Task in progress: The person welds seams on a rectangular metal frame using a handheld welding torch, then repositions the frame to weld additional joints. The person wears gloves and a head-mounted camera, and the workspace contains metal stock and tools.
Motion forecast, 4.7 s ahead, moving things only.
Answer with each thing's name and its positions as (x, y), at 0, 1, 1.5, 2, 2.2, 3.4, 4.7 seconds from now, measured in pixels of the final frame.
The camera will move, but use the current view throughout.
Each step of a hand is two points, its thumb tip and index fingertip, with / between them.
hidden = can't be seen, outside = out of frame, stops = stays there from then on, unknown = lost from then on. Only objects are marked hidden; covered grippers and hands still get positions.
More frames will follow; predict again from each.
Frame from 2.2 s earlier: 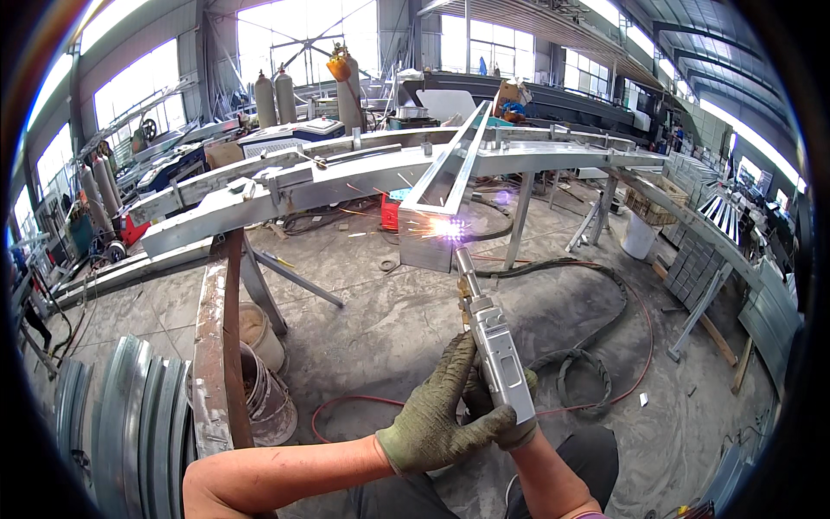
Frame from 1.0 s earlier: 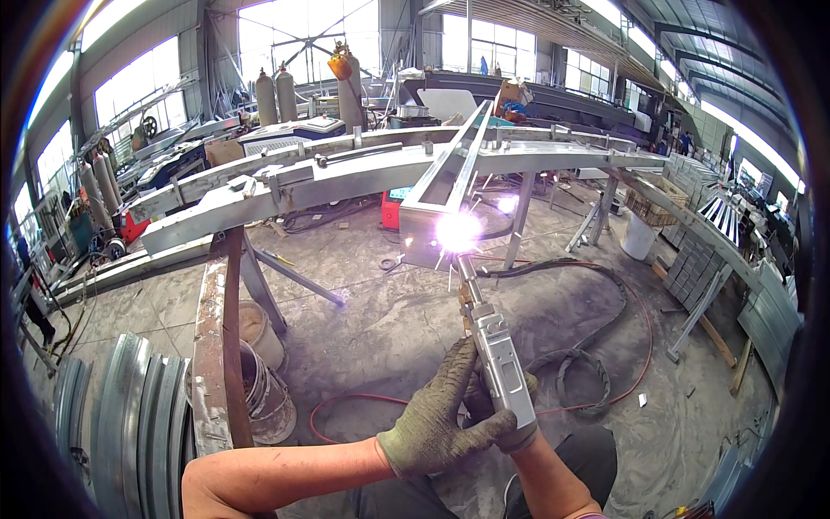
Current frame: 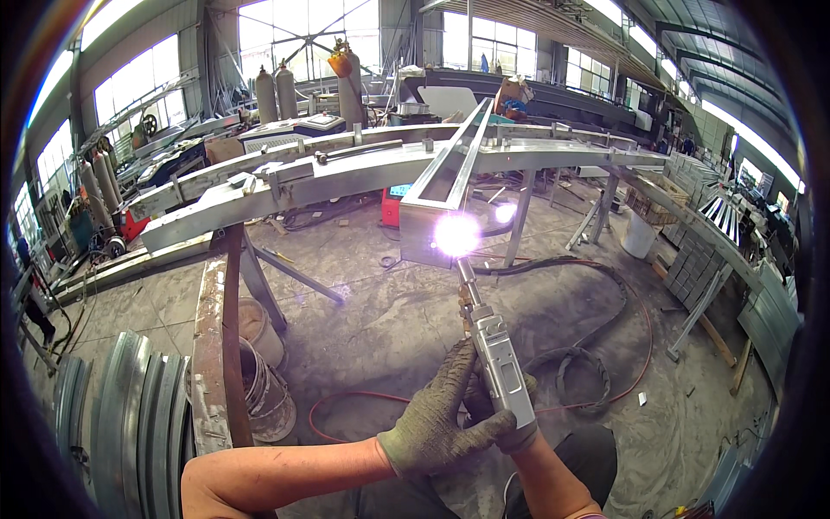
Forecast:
silver handheld welding torch: (495, 353) (495, 356) (494, 359) (495, 360) (494, 361) (493, 365) (480, 368)
left hand: (506, 421)/(475, 334) (507, 421)/(479, 337) (505, 422)/(480, 340) (505, 425)/(479, 343) (507, 426)/(480, 343) (508, 431)/(478, 349) (496, 421)/(471, 361)
right hand: (467, 384)/(470, 384) (468, 387)/(470, 387) (469, 390)/(471, 388) (468, 391)/(470, 390) (470, 390)/(470, 388) (468, 395)/(470, 394) (459, 405)/(461, 395)

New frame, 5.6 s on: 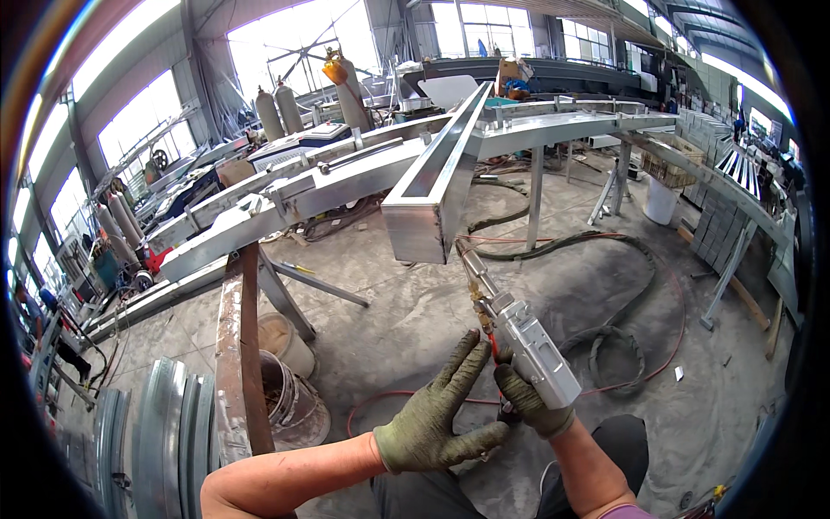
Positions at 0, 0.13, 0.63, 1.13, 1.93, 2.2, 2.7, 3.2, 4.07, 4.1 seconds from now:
left hand: (497, 436)/(486, 342) (494, 436)/(488, 341) (498, 438)/(495, 347) (501, 435)/(502, 349) (496, 437)/(494, 349) stops

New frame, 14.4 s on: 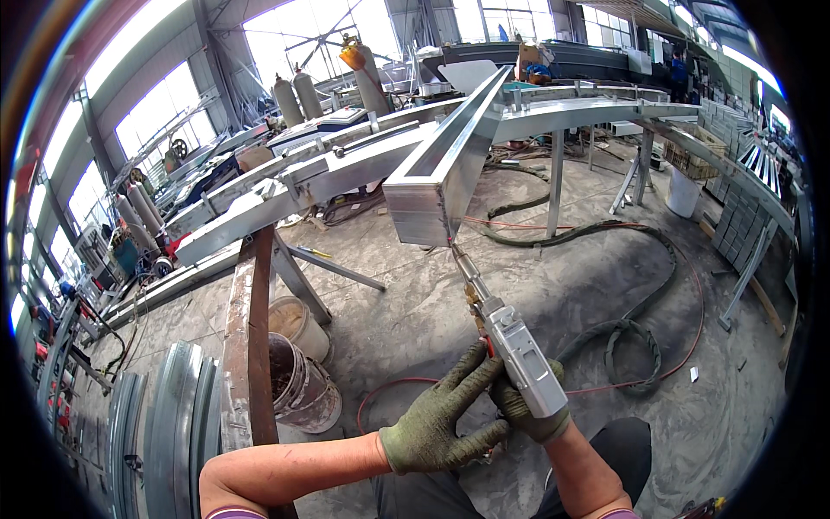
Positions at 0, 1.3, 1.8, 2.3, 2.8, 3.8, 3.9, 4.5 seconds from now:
silver handheld welding torch: (515, 348) (517, 351) (516, 351) (516, 352) (514, 351) (517, 351) (516, 352) (531, 344)

